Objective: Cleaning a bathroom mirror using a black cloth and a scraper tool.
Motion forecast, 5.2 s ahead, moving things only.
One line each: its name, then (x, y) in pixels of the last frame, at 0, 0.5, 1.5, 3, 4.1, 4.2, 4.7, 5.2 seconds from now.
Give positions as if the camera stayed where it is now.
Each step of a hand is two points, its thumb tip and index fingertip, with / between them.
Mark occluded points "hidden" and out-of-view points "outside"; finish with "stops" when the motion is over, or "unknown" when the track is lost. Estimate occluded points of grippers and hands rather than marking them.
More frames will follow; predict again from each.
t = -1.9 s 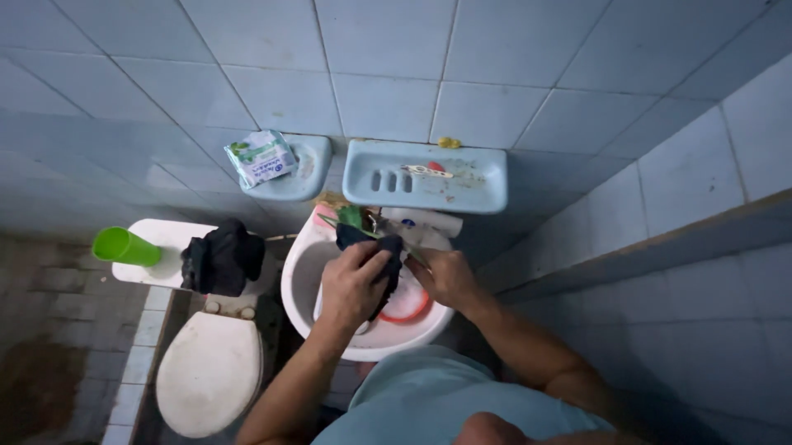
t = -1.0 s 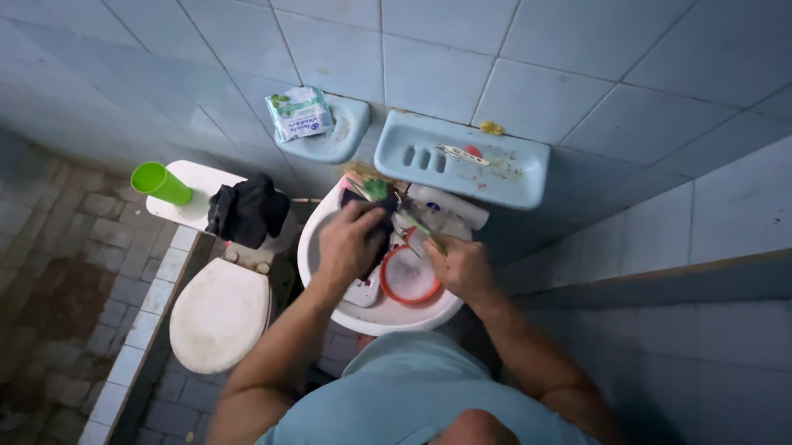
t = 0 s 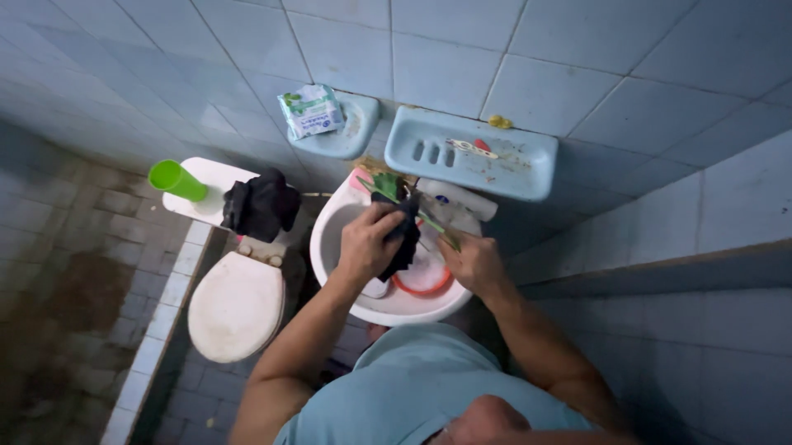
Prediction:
black cloth: (397, 235) (359, 230) (373, 237) (374, 223) (364, 212) (359, 215) (376, 242) (384, 252)
left hand: (397, 233)/(401, 213) (361, 203)/(357, 191) (381, 210)/(377, 194) (373, 219)/(377, 199) (359, 206)/(364, 186) (348, 197)/(349, 178) (361, 204)/(364, 195) (371, 218)/(372, 208)
right hand: (439, 241)/(441, 231) (443, 248)/(445, 236) (445, 254)/(446, 242) (445, 247)/(449, 245) (442, 251)/(441, 234) (443, 249)/(441, 236) (450, 240)/(451, 242) (450, 245)/(451, 243)

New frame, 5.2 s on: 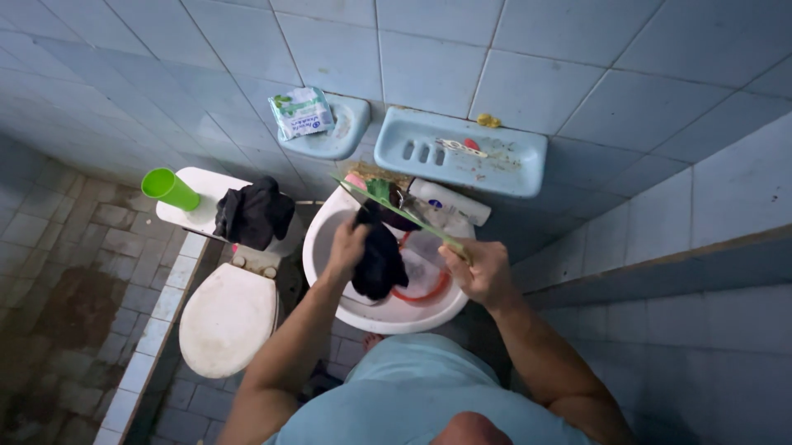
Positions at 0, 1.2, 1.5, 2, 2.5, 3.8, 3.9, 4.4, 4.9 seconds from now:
black cloth: (379, 260) (347, 230) (340, 208) (349, 198) (369, 204) (303, 276) (301, 275) (304, 272) (332, 239)
green-edged rectangular mirror: (403, 220) (429, 226) (413, 223) (400, 232) (404, 224) (377, 241) (386, 240) (425, 234) (438, 161)
left hand: (365, 226)/(366, 215) (354, 206)/(353, 196) (372, 208)/(371, 189) (386, 219)/(395, 210) (400, 234)/(410, 214) (329, 251)/(333, 238) (322, 250)/(324, 236) (319, 240)/(319, 228) (325, 199)/(325, 194)
right hand: (443, 250)/(445, 248) (484, 235)/(484, 239) (477, 251)/(474, 245) (452, 267)/(462, 218) (435, 231)/(434, 223) (402, 251)/(407, 212) (417, 246)/(435, 199) (505, 252)/(548, 202) (499, 222)/(520, 204)

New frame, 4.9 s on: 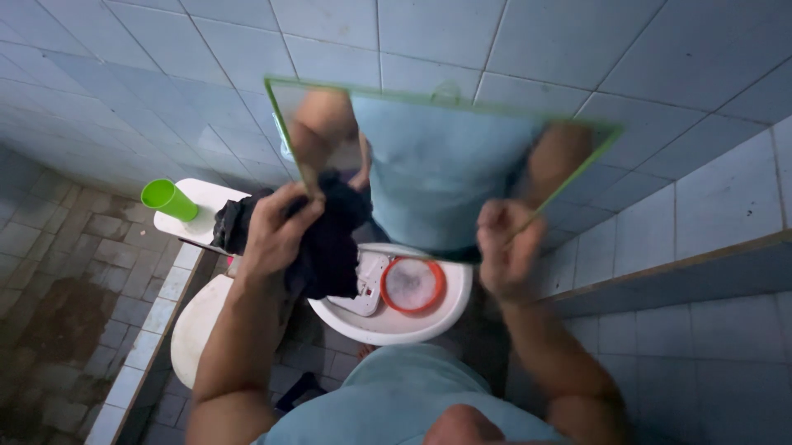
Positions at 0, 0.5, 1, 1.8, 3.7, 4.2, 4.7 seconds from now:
black cloth: (324, 247) (357, 152) (377, 122) (381, 121) (376, 121) (376, 124) (262, 60)
green-edged rectangular mirror: (427, 173) (463, 80) (480, 80) (475, 67) (473, 58) (470, 54) (462, 52)
left hand: (318, 208)/(318, 203) (349, 92)/(348, 85) (376, 65)/(373, 59) (378, 53)/(375, 39) (377, 64)/(353, 59) (377, 66)/(359, 65) (206, 50)/(198, 42)
right hand: (485, 231)/(504, 214) (531, 125)/(569, 89) (546, 104)/(576, 87) (556, 80)/(580, 64) (582, 59)/(639, 2) (540, 53)/(562, 30) (544, 40)/(568, 32)

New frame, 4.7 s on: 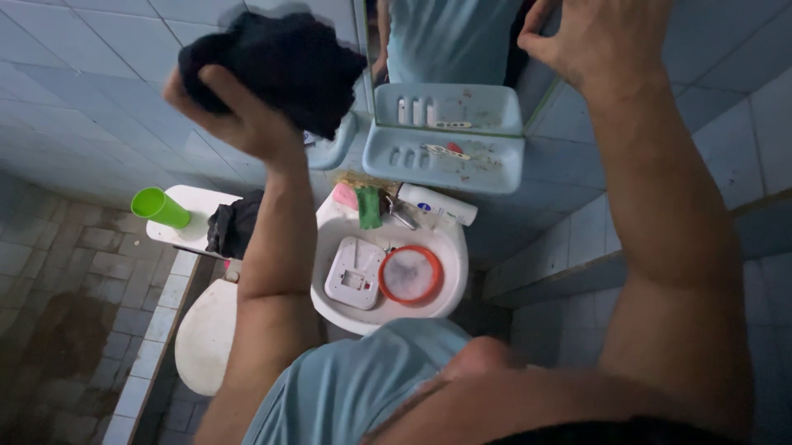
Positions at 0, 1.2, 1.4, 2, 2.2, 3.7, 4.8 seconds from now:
black cloth: (272, 72) hidden hidden outside outside outside (403, 85)
green-edged rectangular mirror: (455, 52) (457, 40) (460, 35) (468, 20) (468, 21) outside outside
right hand: (530, 36)/(552, 28) (529, 44)/outside (532, 40)/outside (532, 39)/outside (533, 38)/outside (541, 30)/outside (542, 17)/outside

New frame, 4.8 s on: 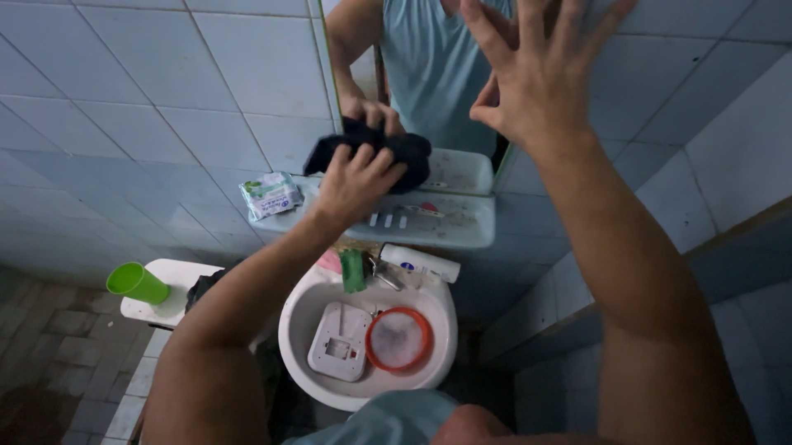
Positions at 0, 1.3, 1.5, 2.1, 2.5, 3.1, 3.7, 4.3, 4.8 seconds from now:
black cloth: (369, 158) (338, 72) (364, 144) (325, 102) (293, 108) (331, 162) (341, 129) (322, 45) (374, 151)
left hand: (385, 175)/(398, 160) (360, 81)/(372, 62) (383, 169)/(391, 155) (321, 96)/(325, 79) (318, 112)/(324, 102) (352, 181)/(354, 173) (361, 145)/(367, 131) (340, 24)/outside (390, 178)/(399, 164)

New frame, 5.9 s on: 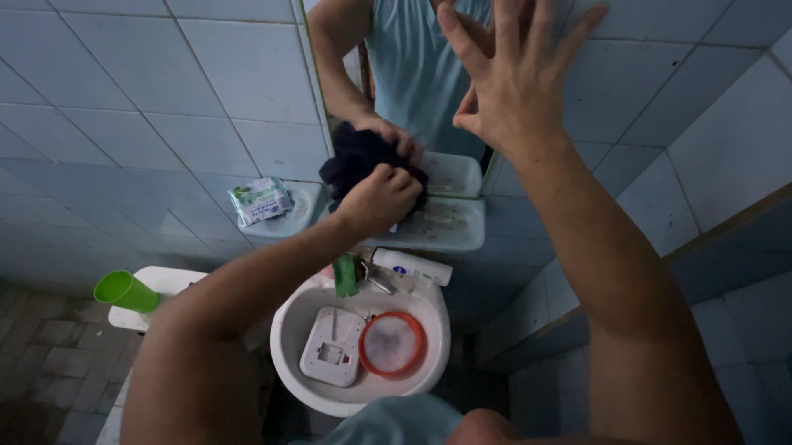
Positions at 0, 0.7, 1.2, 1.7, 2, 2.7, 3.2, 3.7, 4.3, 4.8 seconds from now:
black cloth: (371, 179) (353, 182) (367, 154) (342, 82) (339, 85) (388, 120) (363, 68) (350, 78) (382, 142) (423, 76)
left hand: (395, 210)/(402, 195) (375, 215)/(378, 201) (382, 164)/(392, 154) (366, 79)/(374, 59) (366, 82)/(371, 69) (417, 130)/(431, 111) (401, 47)/(411, 23) (367, 62)/(378, 42) (411, 160)/(416, 151) (458, 84)/(466, 69)
right hand: (461, 103)/(453, 28) (460, 106)/(452, 27) (461, 107)/(452, 26) (466, 108)/(464, 28) (515, 92)/outside (507, 101)/(531, 1) (512, 101)/(535, 8) (509, 99)/(534, 9) (511, 103)/(528, 4) (514, 93)/(530, 3)

